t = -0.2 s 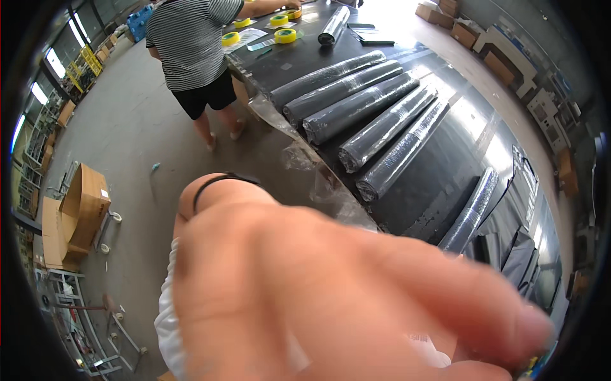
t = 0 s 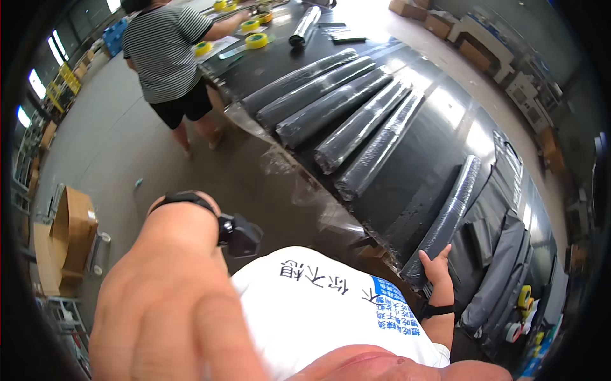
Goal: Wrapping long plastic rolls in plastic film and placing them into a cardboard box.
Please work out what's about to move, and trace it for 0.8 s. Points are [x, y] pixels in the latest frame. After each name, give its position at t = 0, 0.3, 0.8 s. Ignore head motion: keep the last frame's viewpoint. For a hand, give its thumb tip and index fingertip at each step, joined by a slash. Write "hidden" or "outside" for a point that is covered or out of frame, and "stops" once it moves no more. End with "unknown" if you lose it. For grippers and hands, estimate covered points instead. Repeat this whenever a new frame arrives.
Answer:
left hand: outside [138, 355]/outside [299, 222]/[341, 192]
right hand: [421, 252]/[453, 243] [428, 250]/[448, 241] [433, 233]/[451, 232]

